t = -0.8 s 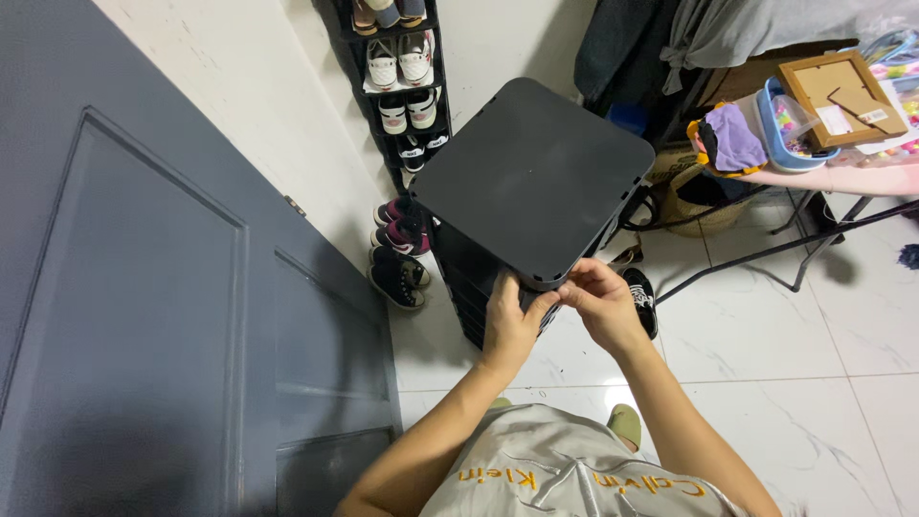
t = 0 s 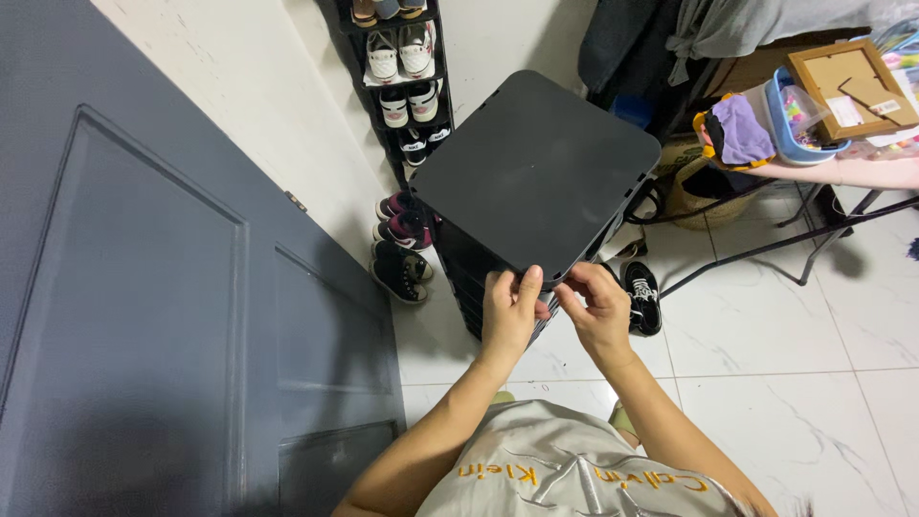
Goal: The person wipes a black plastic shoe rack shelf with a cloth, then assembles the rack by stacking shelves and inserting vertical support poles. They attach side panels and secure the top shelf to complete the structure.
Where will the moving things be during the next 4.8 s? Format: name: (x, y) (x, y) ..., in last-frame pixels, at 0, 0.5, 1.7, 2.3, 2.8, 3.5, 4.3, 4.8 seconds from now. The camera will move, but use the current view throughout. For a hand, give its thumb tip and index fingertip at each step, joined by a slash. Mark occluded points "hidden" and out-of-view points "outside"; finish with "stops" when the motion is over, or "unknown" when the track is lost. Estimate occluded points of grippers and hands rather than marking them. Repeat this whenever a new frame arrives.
left hand: (537, 270)/(538, 278) (525, 275)/(525, 293) (460, 258)/(465, 270) (398, 196)/(424, 185) (471, 265)/(486, 251) (507, 278)/(516, 270) (520, 290)/(521, 274) (522, 288)/(525, 276)
right hand: (557, 286)/(562, 267) (567, 265)/(571, 300) (546, 284)/(556, 313) (555, 301)/(571, 274) (640, 230)/(635, 192) (563, 277)/(556, 268) (564, 275)/(558, 273) (561, 278)/(553, 277)

